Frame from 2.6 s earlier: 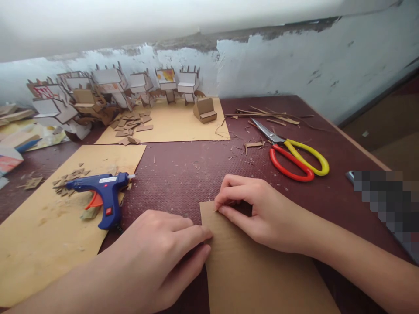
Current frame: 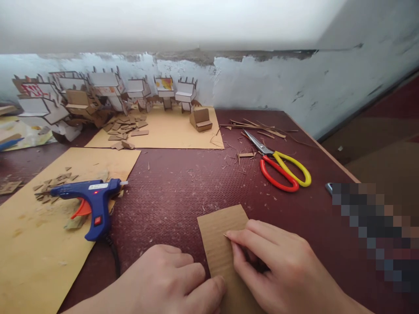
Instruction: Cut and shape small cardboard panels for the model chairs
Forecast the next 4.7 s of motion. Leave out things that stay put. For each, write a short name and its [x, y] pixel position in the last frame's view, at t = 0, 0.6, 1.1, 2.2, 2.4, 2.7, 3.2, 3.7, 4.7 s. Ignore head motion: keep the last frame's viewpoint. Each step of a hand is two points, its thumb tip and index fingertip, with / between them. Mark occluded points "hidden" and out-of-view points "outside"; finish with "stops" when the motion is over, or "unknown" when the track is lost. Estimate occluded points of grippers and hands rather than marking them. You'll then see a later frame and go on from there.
notched brown cardboard sheet: [230, 270] [231, 274] [232, 274] [239, 271] stops
wooden toothpick: [230, 239] [223, 236] [226, 238] [243, 229] [242, 231] [243, 229] [242, 229] [244, 226] [241, 231]
right hand: [240, 239]/[226, 244] [235, 239]/[221, 242] [238, 242]/[223, 245] [252, 230]/[248, 247] [252, 233]/[250, 252] [252, 228]/[250, 245] [252, 230]/[251, 247] [252, 228]/[250, 243] [252, 232]/[252, 249]

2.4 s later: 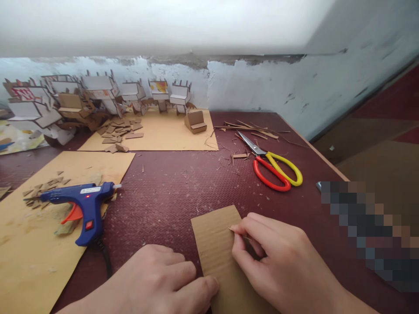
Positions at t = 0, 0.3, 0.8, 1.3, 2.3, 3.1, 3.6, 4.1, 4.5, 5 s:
right hand: [244, 232]/[242, 252] [244, 227]/[242, 244] [244, 230]/[243, 247] [244, 227]/[242, 242] [244, 231]/[244, 249] [242, 233]/[243, 253] [243, 229]/[243, 246] [242, 233]/[242, 250] [244, 228]/[242, 243] [243, 231]/[242, 248]

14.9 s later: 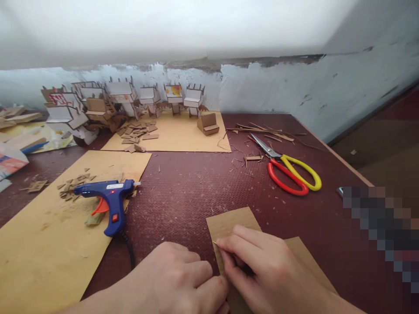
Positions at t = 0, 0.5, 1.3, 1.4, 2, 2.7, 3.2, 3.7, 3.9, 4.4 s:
notched brown cardboard sheet: [237, 223] [236, 222] [234, 224] [234, 224] [234, 224] [232, 236] [232, 239] [232, 258] [233, 263] [229, 239]
wooden toothpick: [219, 246] [221, 248] [220, 247] [218, 246] [219, 246] [228, 253] [232, 252] [239, 251] [243, 250] [229, 251]
left hand: [231, 296]/[210, 304] [233, 300]/[214, 301] [234, 299]/[215, 297] [234, 298]/[215, 297] [232, 298]/[211, 298] [234, 300]/[218, 296] [235, 299]/[221, 293] [235, 296]/[224, 291] [235, 300]/[224, 292] [233, 299]/[220, 296]
right hand: [230, 246]/[223, 263] [230, 248]/[230, 270] [233, 250]/[231, 273] [232, 249]/[227, 270] [231, 251]/[228, 274] [243, 256]/[243, 279] [248, 255]/[250, 278] [255, 254]/[257, 275] [256, 251]/[258, 270] [245, 253]/[246, 277]

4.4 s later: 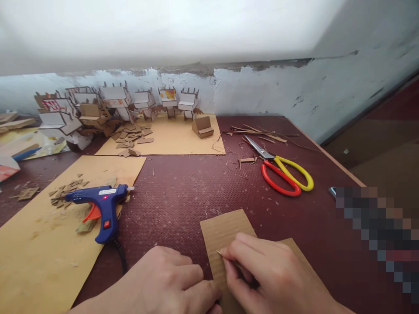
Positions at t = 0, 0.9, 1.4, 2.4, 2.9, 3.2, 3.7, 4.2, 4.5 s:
notched brown cardboard sheet: [222, 242] [223, 265] [230, 273] [245, 275] [238, 275] [249, 274] [226, 269] stops
wooden toothpick: [222, 254] [231, 255] [243, 251] [246, 226] [245, 250] [254, 252] [235, 256] [233, 254] [239, 254]
left hand: [224, 303]/[212, 301] [224, 303]/[214, 299] [225, 302]/[218, 296] [225, 303]/[218, 297] [224, 304]/[208, 305] [225, 302]/[211, 303] [222, 300]/[206, 307] [223, 300]/[211, 300] [224, 304]/[212, 298]
right hand: [237, 256]/[238, 280] [245, 257]/[248, 276] [253, 251]/[256, 269] [250, 224]/[253, 236] [261, 249]/[243, 255] [267, 257]/[249, 257] [246, 254]/[244, 273] [245, 253]/[242, 275] [248, 250]/[248, 273]

